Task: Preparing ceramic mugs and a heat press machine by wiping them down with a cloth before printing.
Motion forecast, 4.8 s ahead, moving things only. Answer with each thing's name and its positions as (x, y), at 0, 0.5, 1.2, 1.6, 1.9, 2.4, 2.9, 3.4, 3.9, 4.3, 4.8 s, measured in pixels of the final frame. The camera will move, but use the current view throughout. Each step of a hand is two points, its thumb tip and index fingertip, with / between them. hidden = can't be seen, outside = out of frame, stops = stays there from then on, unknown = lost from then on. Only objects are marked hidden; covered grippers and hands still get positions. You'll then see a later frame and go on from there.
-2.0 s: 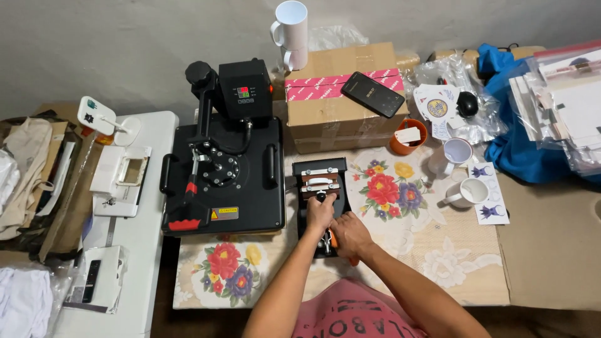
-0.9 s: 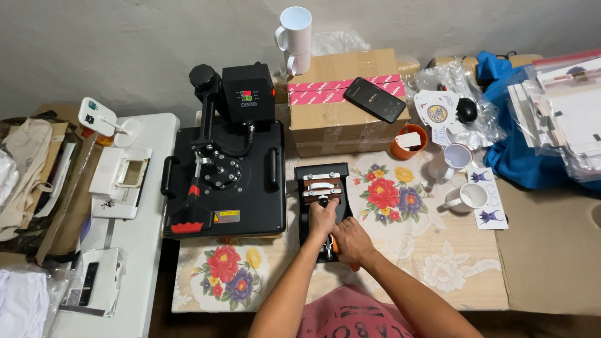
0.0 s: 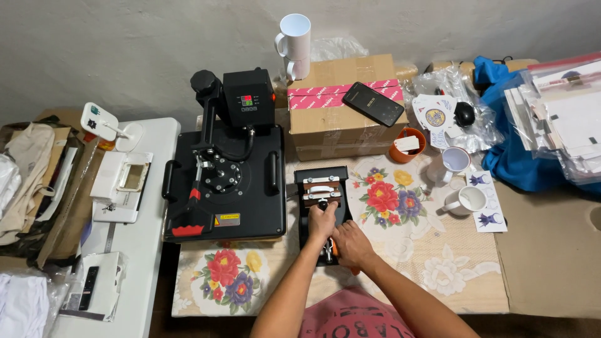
orange cloth: (335, 249) (336, 249) (336, 249) (336, 248) (336, 248) (336, 248) (336, 249) (347, 238) (341, 234) (346, 240) (341, 248)
right hand: (340, 254)/(334, 236) (340, 255)/(334, 236) (339, 256)/(336, 238) (340, 255)/(336, 238) (342, 257)/(336, 239) (341, 256)/(336, 238) (338, 252)/(335, 235) (350, 265)/(351, 228) (347, 255)/(345, 221) (347, 241)/(349, 219) (341, 273)/(340, 228)

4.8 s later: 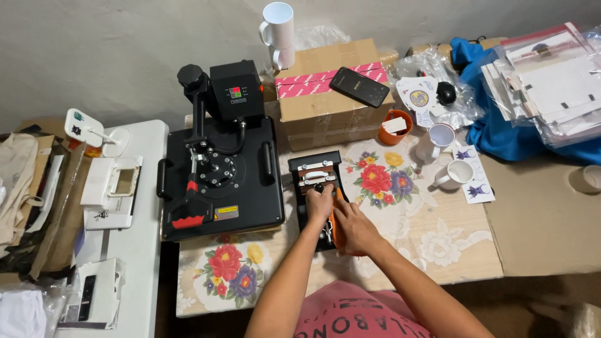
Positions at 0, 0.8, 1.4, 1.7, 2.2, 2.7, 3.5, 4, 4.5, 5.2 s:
orange cloth: (338, 230) (334, 231) (341, 211) (339, 226) (343, 238) (338, 231) stops
right hand: (340, 254)/(336, 211) (334, 234)/(329, 217) (335, 234)/(334, 222) (339, 238)/(336, 216) (340, 238)/(337, 215) (344, 236)/(339, 222) (339, 223)/(341, 226) (340, 231)/(342, 227) (343, 234)/(334, 218) (342, 232)/(337, 222)

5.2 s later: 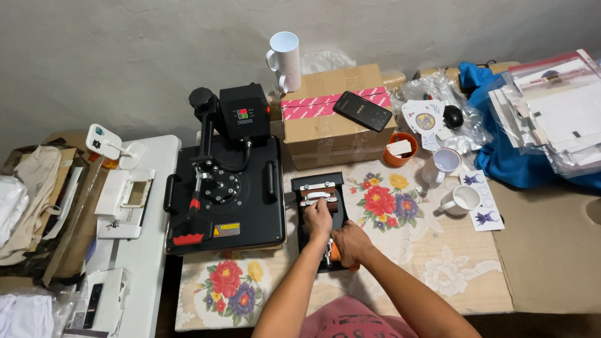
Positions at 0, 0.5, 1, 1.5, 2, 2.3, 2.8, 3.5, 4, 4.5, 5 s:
right hand: (344, 254)/(340, 244) (346, 256)/(338, 242) (346, 256)/(340, 243) (348, 257)/(342, 243) (348, 257)/(342, 244) (346, 257)/(342, 243) (346, 255)/(341, 243) (347, 256)/(340, 241) (348, 259)/(337, 241) (345, 278)/(336, 232) (353, 267)/(348, 247)

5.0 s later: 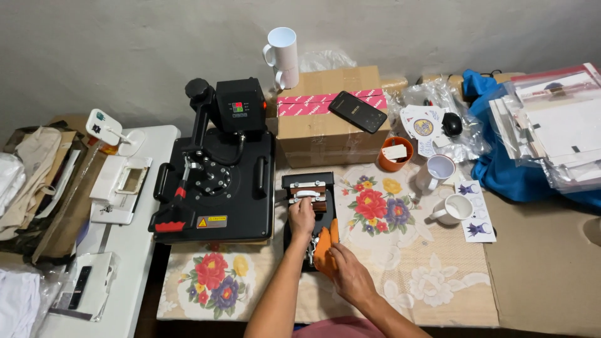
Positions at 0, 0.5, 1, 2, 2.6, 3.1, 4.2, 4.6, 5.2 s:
right hand: (334, 266)/(331, 245) (337, 264)/(330, 249) (334, 258)/(328, 253) (321, 253)/(323, 239) (317, 257)/(316, 241) (319, 257)/(315, 241) stops

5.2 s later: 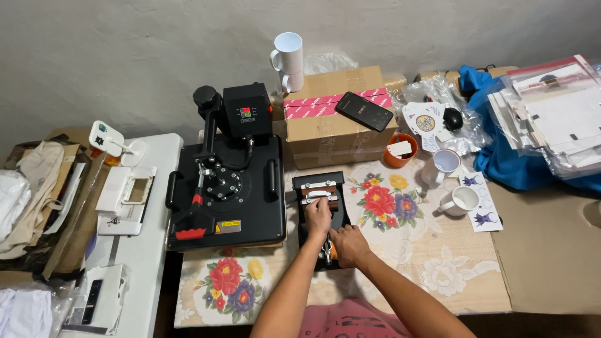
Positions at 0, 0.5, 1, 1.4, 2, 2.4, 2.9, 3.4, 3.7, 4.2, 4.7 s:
orange cloth: (333, 252) (333, 250) (334, 251) (333, 251) (334, 250) (345, 259) (344, 261) (337, 253) stops
right hand: (340, 254)/(335, 241) (339, 253)/(334, 239) (335, 255)/(333, 238) (335, 271)/(333, 239) (335, 263)/(333, 238) (336, 263)/(340, 248) (341, 258)/(333, 237) (342, 262)/(343, 250) (334, 258)/(341, 245) (339, 258)/(340, 245) (340, 258)/(340, 244)

